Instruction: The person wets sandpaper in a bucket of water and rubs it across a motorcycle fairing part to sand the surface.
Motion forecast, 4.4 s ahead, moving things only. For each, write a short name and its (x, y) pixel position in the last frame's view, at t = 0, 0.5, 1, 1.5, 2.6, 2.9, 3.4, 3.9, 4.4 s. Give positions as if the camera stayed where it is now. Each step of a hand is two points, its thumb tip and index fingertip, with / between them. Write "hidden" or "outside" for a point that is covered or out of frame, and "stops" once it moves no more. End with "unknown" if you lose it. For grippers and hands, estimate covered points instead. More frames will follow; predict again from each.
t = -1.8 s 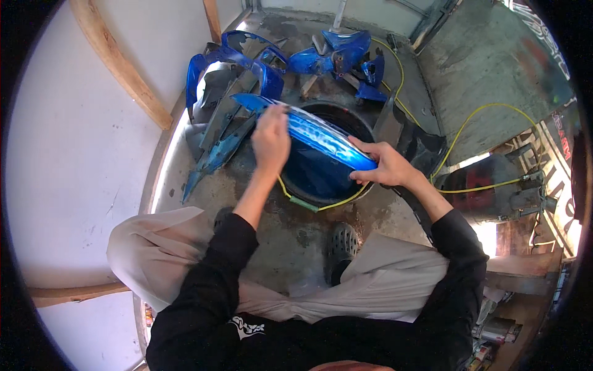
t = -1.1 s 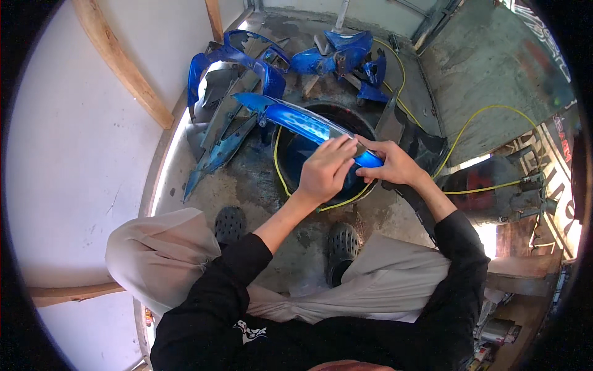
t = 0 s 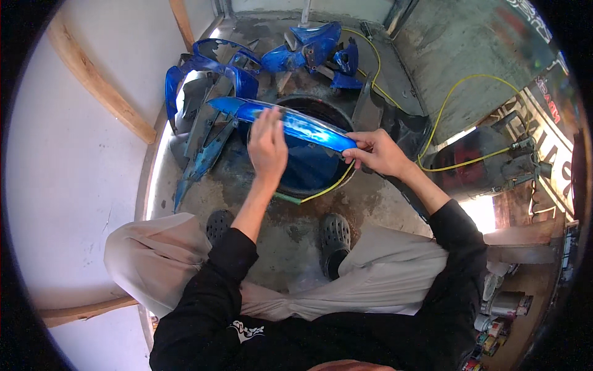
small gray sandpaper piece: (277, 113) (334, 144) (265, 115) (258, 115) (274, 118) (268, 112) (276, 113) (259, 111) (238, 112)
left hand: (286, 122)/(284, 109) (327, 151)/(333, 139) (268, 122)/(275, 108) (261, 119)/(270, 110) (267, 122)/(277, 118) (260, 117)/(269, 112) (265, 116)/(275, 109) (251, 112)/(264, 113) (245, 111)/(249, 108)
right hand: (344, 152)/(339, 138) (348, 145)/(349, 147) (345, 145)/(345, 144) (349, 144)/(345, 141) (348, 151)/(345, 149) (348, 150)/(347, 148) (353, 141)/(348, 140) (352, 143)/(346, 139) (345, 155)/(341, 152)

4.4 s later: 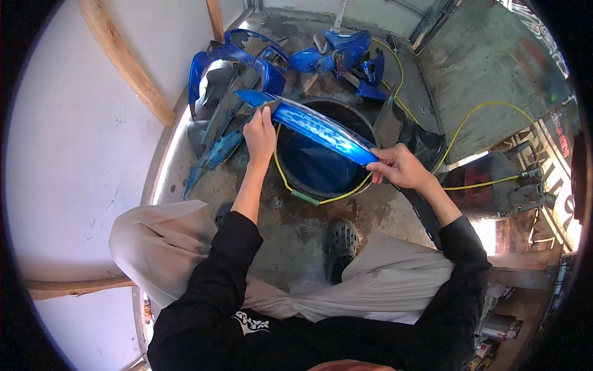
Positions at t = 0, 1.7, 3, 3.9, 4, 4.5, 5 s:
small gray sandpaper piece: (270, 107) (365, 149) (308, 117) (285, 106) (294, 113) (287, 111) (282, 110)
left hand: (277, 107)/(281, 104) (352, 149)/(358, 139) (314, 126)/(317, 118) (290, 113)/(293, 105) (304, 120)/(307, 112) (292, 116)/(293, 107) (291, 116)/(292, 105)
right hand: (370, 164)/(366, 160) (380, 156)/(374, 154) (371, 163)/(371, 163) stops

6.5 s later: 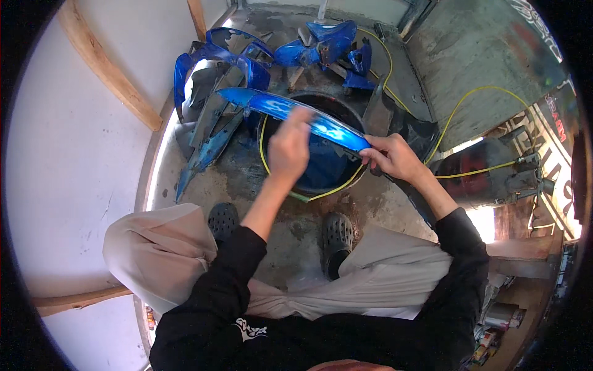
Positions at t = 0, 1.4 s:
small gray sandpaper piece: (305, 115) (362, 152)
left hand: (304, 123)/(309, 113) (346, 155)/(354, 141)

